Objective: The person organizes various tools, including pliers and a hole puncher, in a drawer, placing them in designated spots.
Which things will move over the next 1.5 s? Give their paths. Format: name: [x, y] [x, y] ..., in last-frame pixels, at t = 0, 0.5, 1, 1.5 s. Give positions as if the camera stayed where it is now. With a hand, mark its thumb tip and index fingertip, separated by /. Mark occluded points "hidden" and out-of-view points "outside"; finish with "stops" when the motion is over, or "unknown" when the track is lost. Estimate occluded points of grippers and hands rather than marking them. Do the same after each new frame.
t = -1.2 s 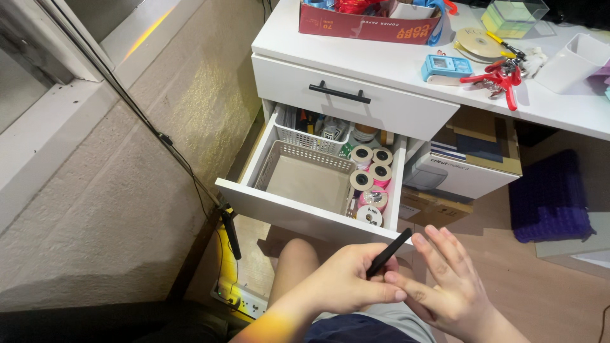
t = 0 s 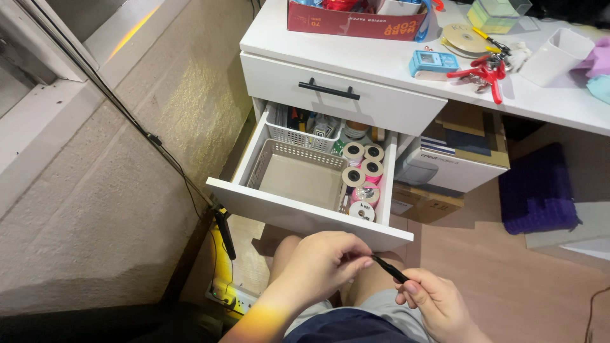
black tweezers: [392, 271] [403, 292] [402, 254] [401, 226]
left hand: [371, 268]/[367, 263] [358, 266]/[353, 269] [381, 232]/[374, 231] [348, 109]/[347, 92]
right hand: [412, 288]/[397, 290] [417, 317]/[402, 318] unknown

